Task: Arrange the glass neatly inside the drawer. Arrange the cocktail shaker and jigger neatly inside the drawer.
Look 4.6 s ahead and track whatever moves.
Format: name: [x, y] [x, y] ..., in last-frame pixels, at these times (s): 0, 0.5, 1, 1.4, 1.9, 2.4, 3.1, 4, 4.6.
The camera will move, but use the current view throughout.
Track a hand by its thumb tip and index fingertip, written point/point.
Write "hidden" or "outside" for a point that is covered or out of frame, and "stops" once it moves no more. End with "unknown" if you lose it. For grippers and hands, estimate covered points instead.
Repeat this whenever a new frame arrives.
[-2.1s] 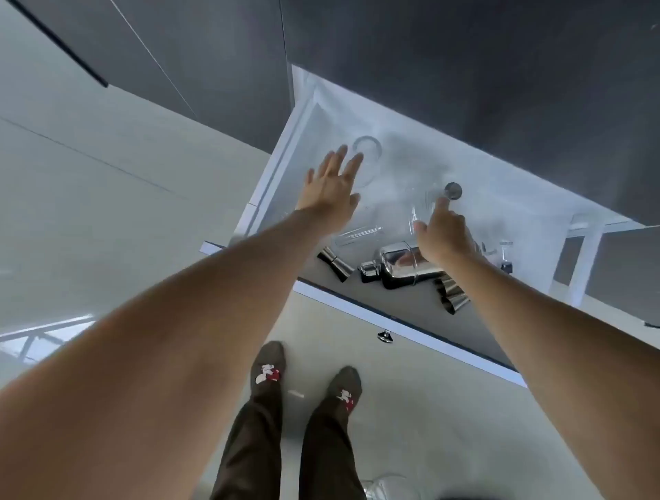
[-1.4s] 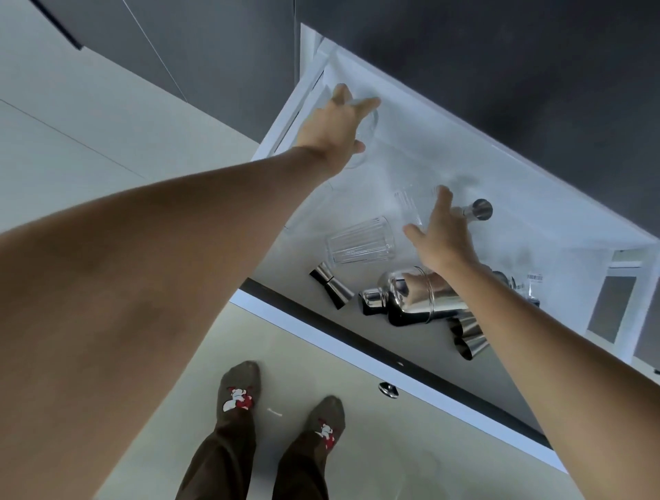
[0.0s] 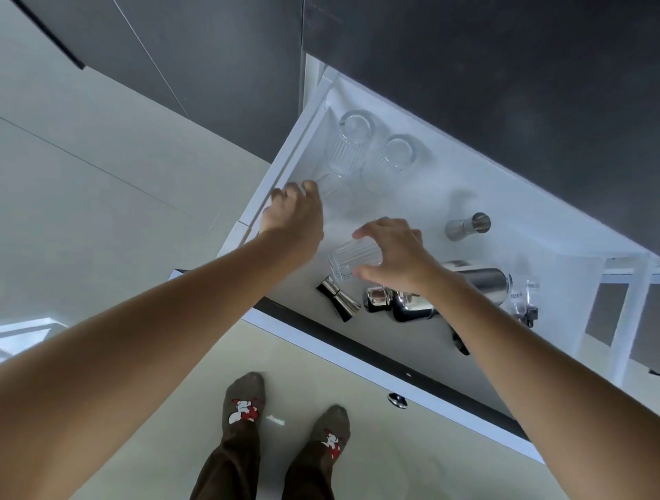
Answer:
ribbed clear glass: [329, 193] [337, 185] [345, 178] stops
ribbed clear glass with label: [356, 258] [360, 248] [374, 204] [382, 196] stops
steel cocktail shaker: [445, 290] [445, 290] [445, 290] [445, 290] [443, 268] [440, 276] [369, 270] [349, 293] [408, 269]
steel jigger: [338, 298] [338, 298] [338, 298] [338, 298] [342, 303] [385, 318] [385, 318] [432, 328] [455, 280]
left hand: [313, 227]/[303, 182] [334, 190]/[336, 154] [341, 193]/[336, 152] [328, 213]/[326, 166] [332, 278]/[326, 271] [385, 293]/[372, 223] [346, 281]/[365, 232] [325, 306]/[349, 257] [445, 287]/[449, 260]
right hand: [355, 268]/[354, 235] [382, 259]/[364, 228] [358, 231]/[382, 194] [354, 221]/[388, 192] [467, 243]/[475, 244] [451, 254]/[462, 251] [384, 308]/[418, 285] [435, 323]/[440, 326] [453, 288]/[448, 289]

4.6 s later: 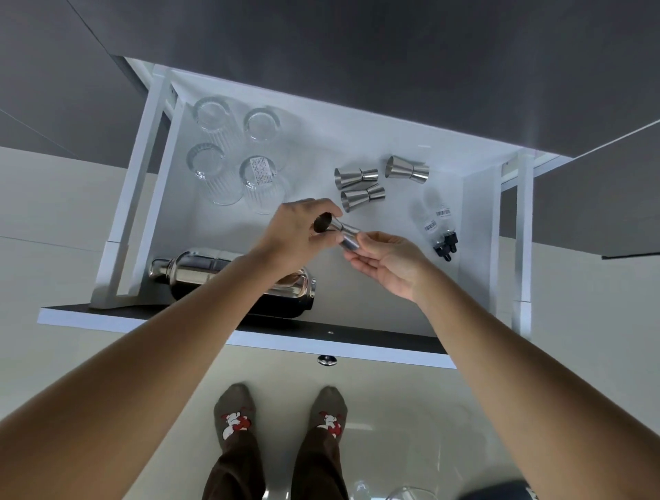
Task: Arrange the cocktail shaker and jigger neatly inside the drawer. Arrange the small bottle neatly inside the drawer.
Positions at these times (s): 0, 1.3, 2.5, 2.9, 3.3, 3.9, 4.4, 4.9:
steel jigger: [339, 230] [318, 198] stops
steel jigger: [407, 169] [407, 169] [368, 163] [362, 168] stops
steel jigger: [356, 177] [356, 159] [325, 156] [324, 159] stops
small dropper bottle with black cap: [435, 236] [435, 236] hidden hidden [442, 246] [434, 218] [410, 198] [419, 200]
small dropper bottle with black cap: [448, 228] [448, 228] hidden hidden [453, 226] [471, 202] [439, 205] [443, 205]
left hand: [341, 239]/[340, 213] [335, 146]/[349, 132] [323, 167]/[330, 149] [324, 147]/[341, 114] [414, 246]/[443, 229] [419, 226]/[423, 207] [403, 210]/[402, 197] [386, 280]/[384, 251]
right hand: [355, 239]/[352, 240] [357, 204]/[360, 190] [365, 170]/[369, 151] [420, 179]/[410, 148] [449, 233]/[455, 219] [460, 203]/[470, 192] [426, 209]/[432, 203] [426, 280]/[441, 260]

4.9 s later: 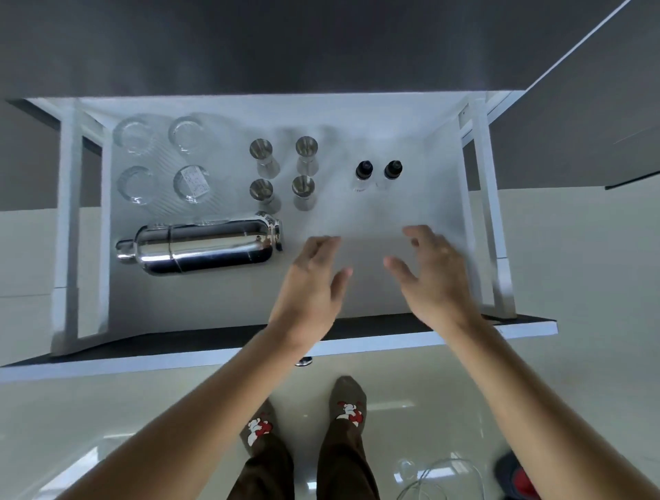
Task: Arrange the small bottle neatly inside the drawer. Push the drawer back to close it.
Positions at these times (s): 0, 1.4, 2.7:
white drawer with dark front: [287, 229] [284, 153] [282, 113]
left hand: [345, 267]/[339, 236] [250, 186]/[182, 132] [243, 113]/[137, 102]
right hand: [387, 257]/[403, 232] [324, 185]/[377, 132] [327, 115]/[419, 96]

